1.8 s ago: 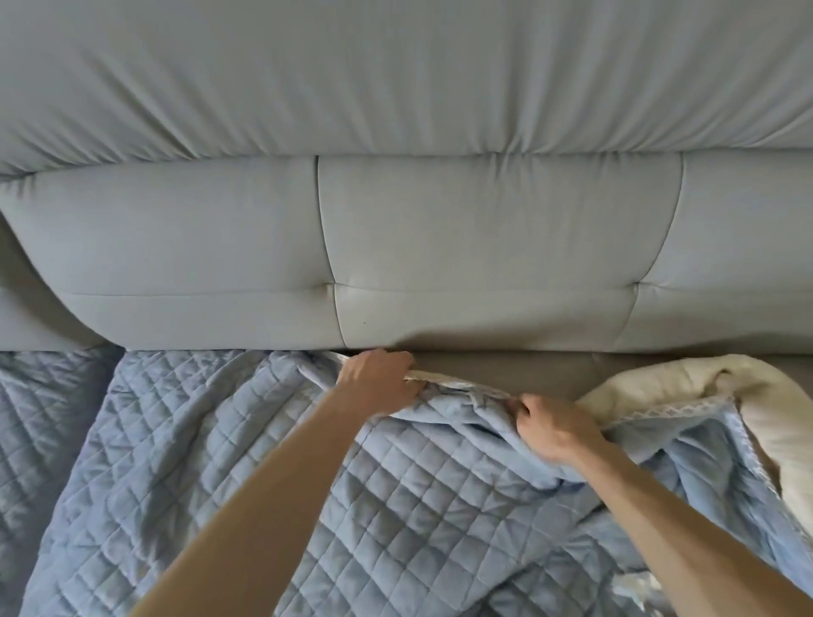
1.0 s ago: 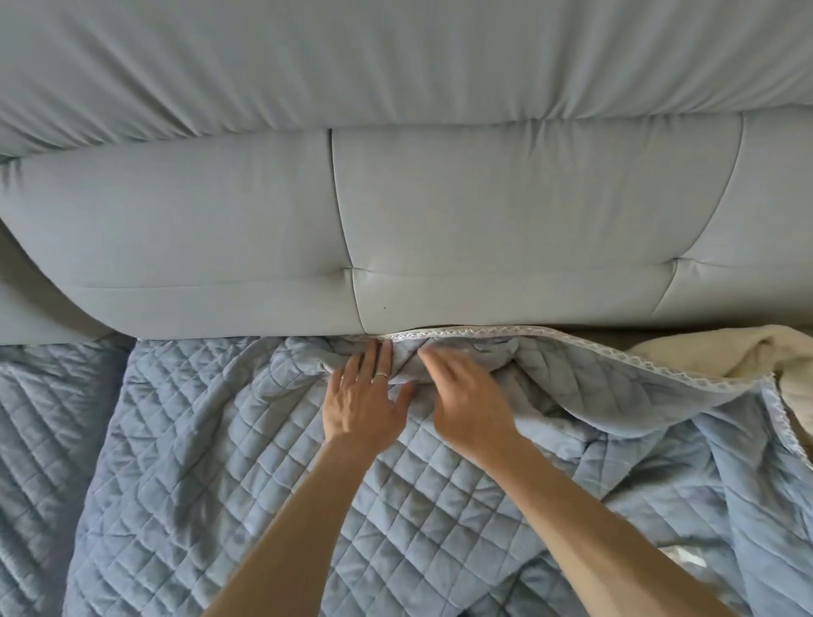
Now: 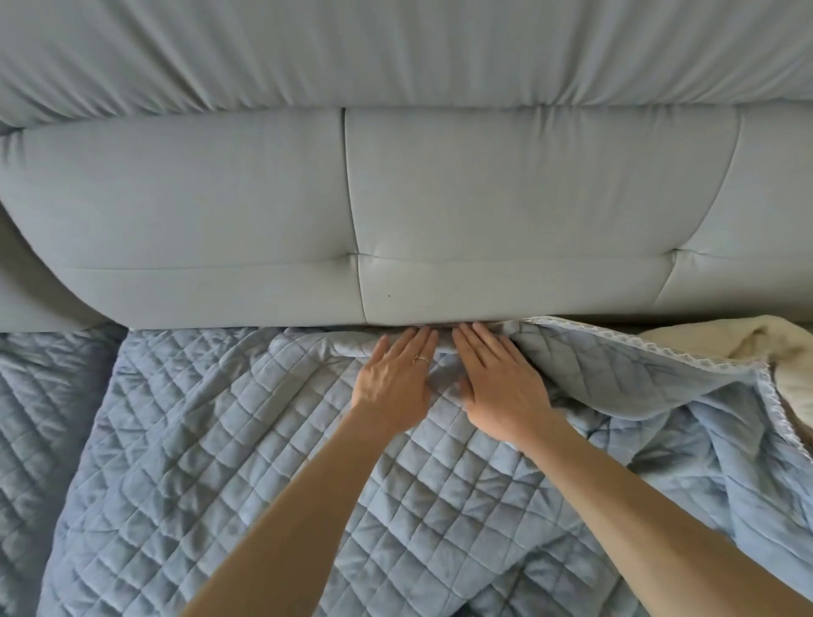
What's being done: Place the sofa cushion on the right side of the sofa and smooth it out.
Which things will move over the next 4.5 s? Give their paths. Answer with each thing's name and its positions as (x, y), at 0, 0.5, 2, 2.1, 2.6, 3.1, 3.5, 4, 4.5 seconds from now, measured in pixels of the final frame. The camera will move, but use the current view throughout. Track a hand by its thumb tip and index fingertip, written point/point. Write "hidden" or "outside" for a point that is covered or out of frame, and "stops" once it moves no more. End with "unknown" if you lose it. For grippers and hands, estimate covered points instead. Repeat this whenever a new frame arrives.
blue-gray quilted sofa cushion cover: (451, 477) (463, 471) (406, 465) (406, 464) (406, 477) (398, 462) (381, 472) (374, 467) (378, 474)
left hand: (434, 372)/(431, 323) (455, 368)/(436, 320) (379, 371)/(350, 326) (376, 364)/(351, 325) (365, 378)/(343, 343) (367, 362)/(346, 320) (337, 365)/(314, 326) (328, 361)/(312, 322) (300, 367)/(270, 330)
right hand: (458, 376)/(460, 326) (455, 364)/(458, 320) (383, 379)/(391, 331) (381, 374)/(387, 327) (386, 393)/(376, 334) (368, 367)/(370, 315) (360, 385)/(342, 336) (347, 380)/(337, 323) (330, 385)/(333, 333)

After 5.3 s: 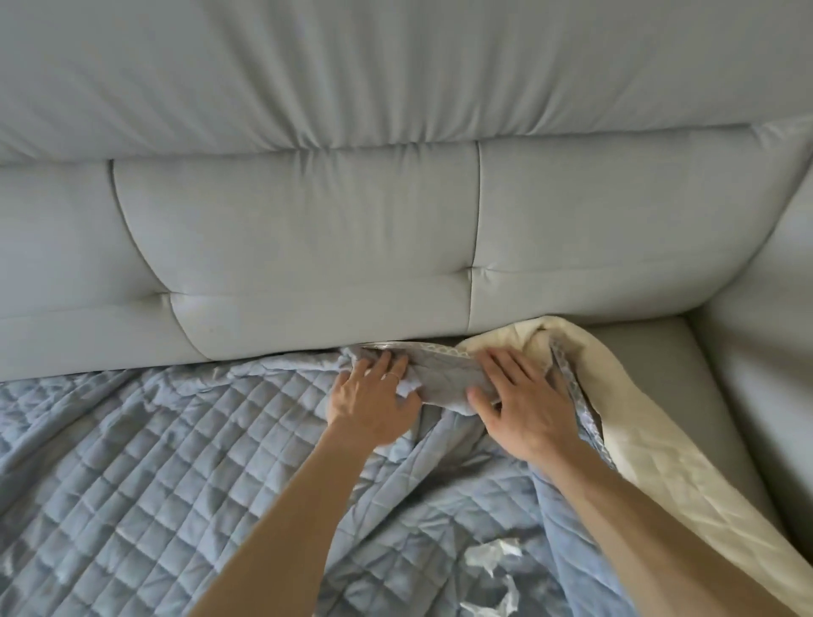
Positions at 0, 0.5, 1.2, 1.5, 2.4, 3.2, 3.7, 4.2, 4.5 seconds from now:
blue-gray quilted sofa cushion cover: (406, 490) (423, 527) (709, 604) (573, 511) (532, 573) (497, 524) (508, 519) (515, 470) (547, 462)
left hand: (415, 386)/(401, 349) (527, 463)/(489, 397) (706, 328)/(716, 347) (672, 571)/(635, 476) outside (562, 553)/(540, 538) (479, 401)/(483, 373) (503, 324)/(492, 303) (567, 357)/(561, 338)
right hand: (472, 382)/(479, 349) (604, 505)/(656, 407) outside outside/(797, 556) outside (649, 585)/(642, 543) (629, 470)/(622, 444) (647, 394)/(635, 382) (676, 362)/(672, 344)

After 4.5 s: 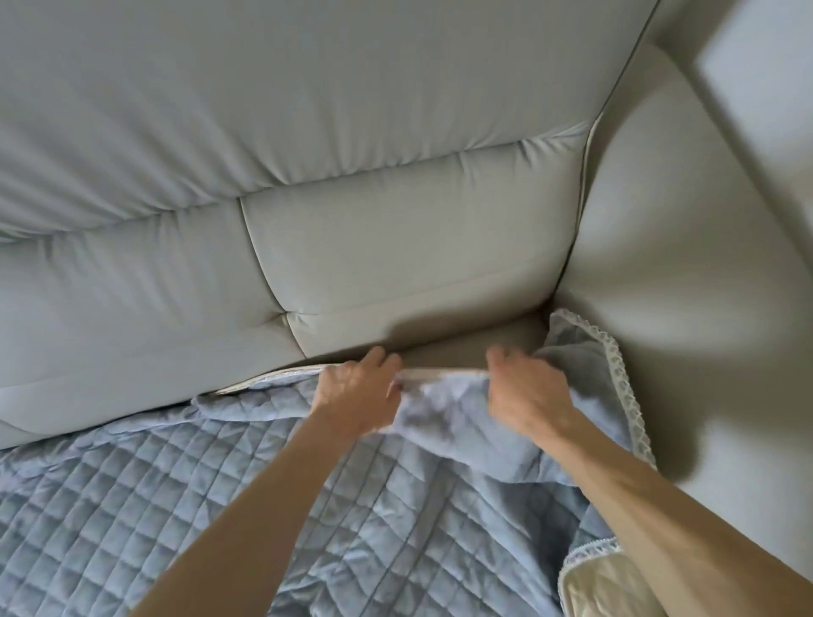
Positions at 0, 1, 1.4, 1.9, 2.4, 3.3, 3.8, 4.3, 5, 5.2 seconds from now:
blue-gray quilted sofa cushion cover: (368, 496) (455, 478) (505, 450) (460, 439) (399, 459) (355, 487) (330, 492) (294, 501) (291, 509) (290, 499)
left hand: (395, 384)/(390, 366) (490, 383)/(485, 364) (533, 272)/(530, 265) (463, 354)/(460, 324) (392, 395)/(385, 359) (339, 412)/(317, 367) (327, 413)/(319, 377) (292, 418)/(264, 375) (289, 416)/(271, 374) (290, 398)/(277, 367)
right hand: (496, 375)/(495, 356) (580, 426)/(601, 412) (709, 451)/(708, 409) (557, 415)/(555, 376) (486, 365)/(497, 341) (389, 385)/(396, 352) (377, 401)/(387, 372) (307, 410)/(310, 369) (296, 408)/(297, 369) (298, 402)/(296, 367)

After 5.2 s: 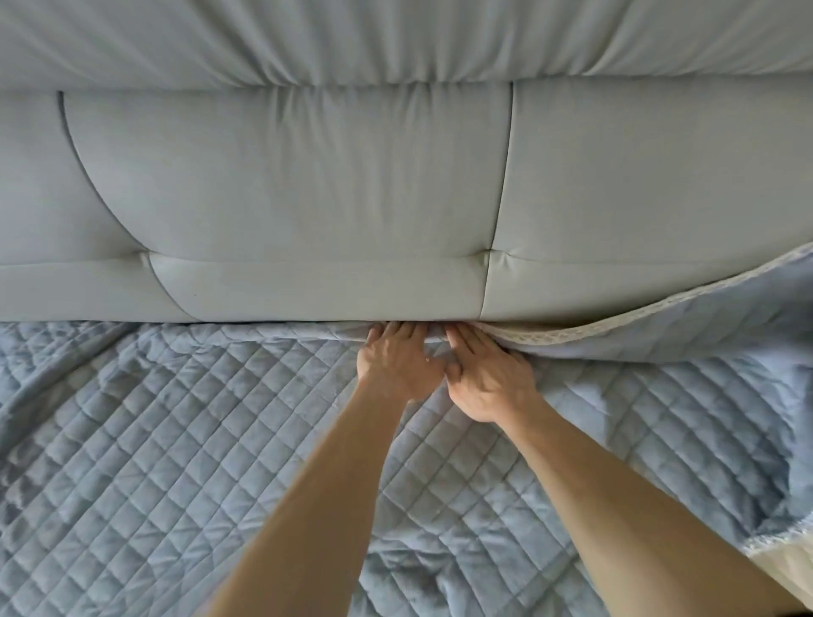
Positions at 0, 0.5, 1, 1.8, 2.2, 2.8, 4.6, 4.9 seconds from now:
blue-gray quilted sofa cushion cover: (426, 458) (449, 466) (468, 467) (522, 470) (539, 474) (546, 476) (602, 468) (605, 457)
left hand: (448, 350)/(426, 312) (468, 376)/(464, 325) (498, 364)/(486, 324) (542, 379)/(548, 318) (553, 381)/(574, 319) (582, 390)/(570, 325) (676, 382)/(688, 323) (702, 375)/(684, 319)
right hand: (451, 356)/(450, 317) (497, 372)/(506, 322) (500, 360)/(496, 322) (597, 376)/(593, 330) (600, 378)/(593, 340) (593, 371)/(590, 324) (744, 347)/(742, 345) (760, 335)/(745, 352)

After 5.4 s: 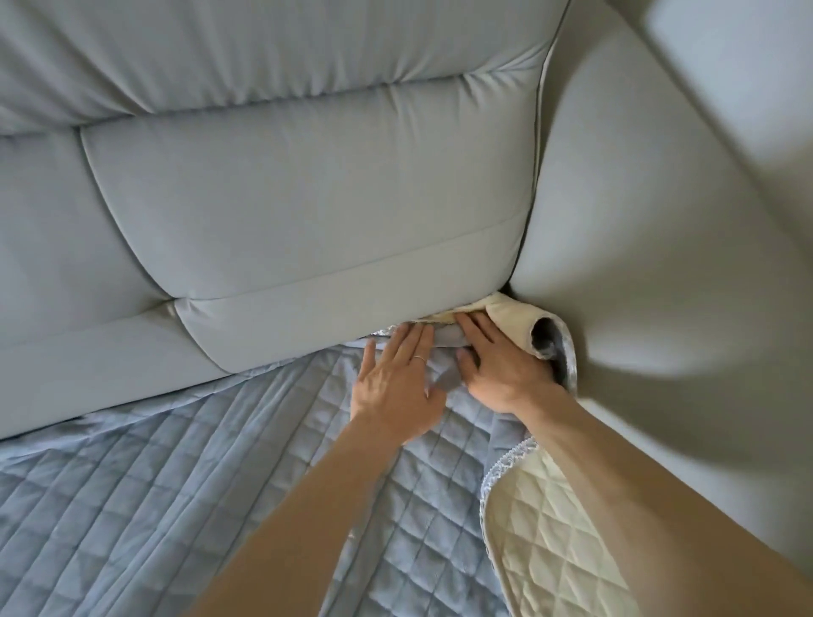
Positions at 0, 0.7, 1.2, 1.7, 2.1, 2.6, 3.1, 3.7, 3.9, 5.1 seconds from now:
blue-gray quilted sofa cushion cover: (400, 483) (343, 488) (317, 497) (326, 513) (325, 503) (296, 516) (276, 495) (278, 494) (289, 499) (335, 427)
left hand: (443, 372)/(423, 319) (453, 350)/(420, 314) (441, 363)/(403, 320) (434, 369)/(406, 329) (432, 368)/(409, 327) (422, 366)/(390, 328) (396, 361)/(372, 324) (397, 363)/(373, 326) (395, 357)/(372, 324) (479, 349)/(482, 294)
right hand: (461, 345)/(459, 310) (455, 333)/(452, 306) (445, 347)/(441, 311) (447, 341)/(442, 312) (448, 360)/(436, 326) (432, 357)/(431, 318) (406, 349)/(399, 320) (409, 354)/(407, 320) (408, 351)/(405, 317) (478, 337)/(472, 324)

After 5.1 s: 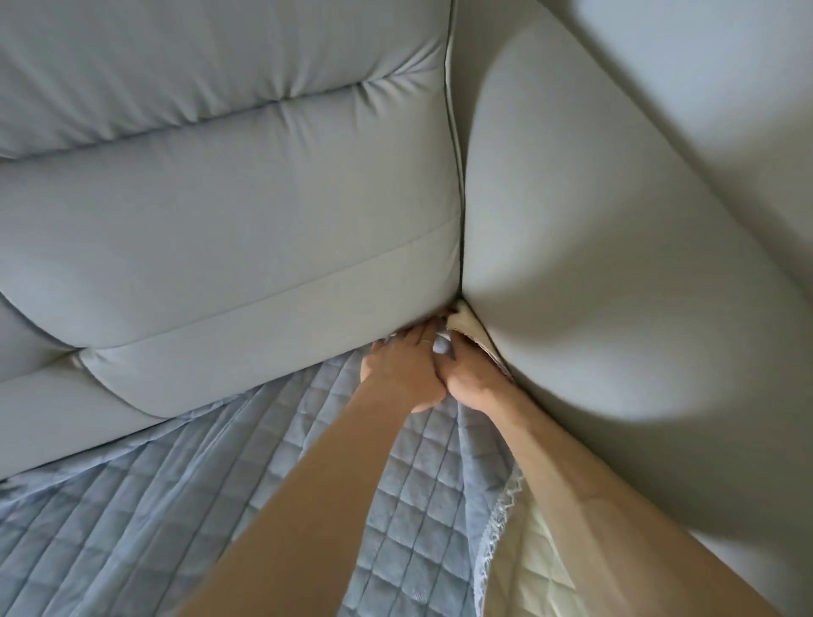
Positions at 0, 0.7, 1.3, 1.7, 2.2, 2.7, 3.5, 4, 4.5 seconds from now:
blue-gray quilted sofa cushion cover: (280, 464) (276, 449) (259, 467) (289, 433) (329, 511) (359, 521) (409, 602) outside outside
left hand: (433, 365)/(435, 306) (440, 361)/(442, 317) (427, 377)/(431, 317) (442, 369)/(442, 310) (428, 387)/(447, 327) (476, 409)/(490, 349) (481, 451)/(518, 397) (547, 587)/(570, 547) outside
right hand: (431, 352)/(426, 338) (456, 354)/(448, 352) (447, 401)/(459, 322) (438, 355)/(445, 316) (458, 413)/(479, 364) (478, 419)/(502, 379) (535, 576)/(566, 533) outside outside

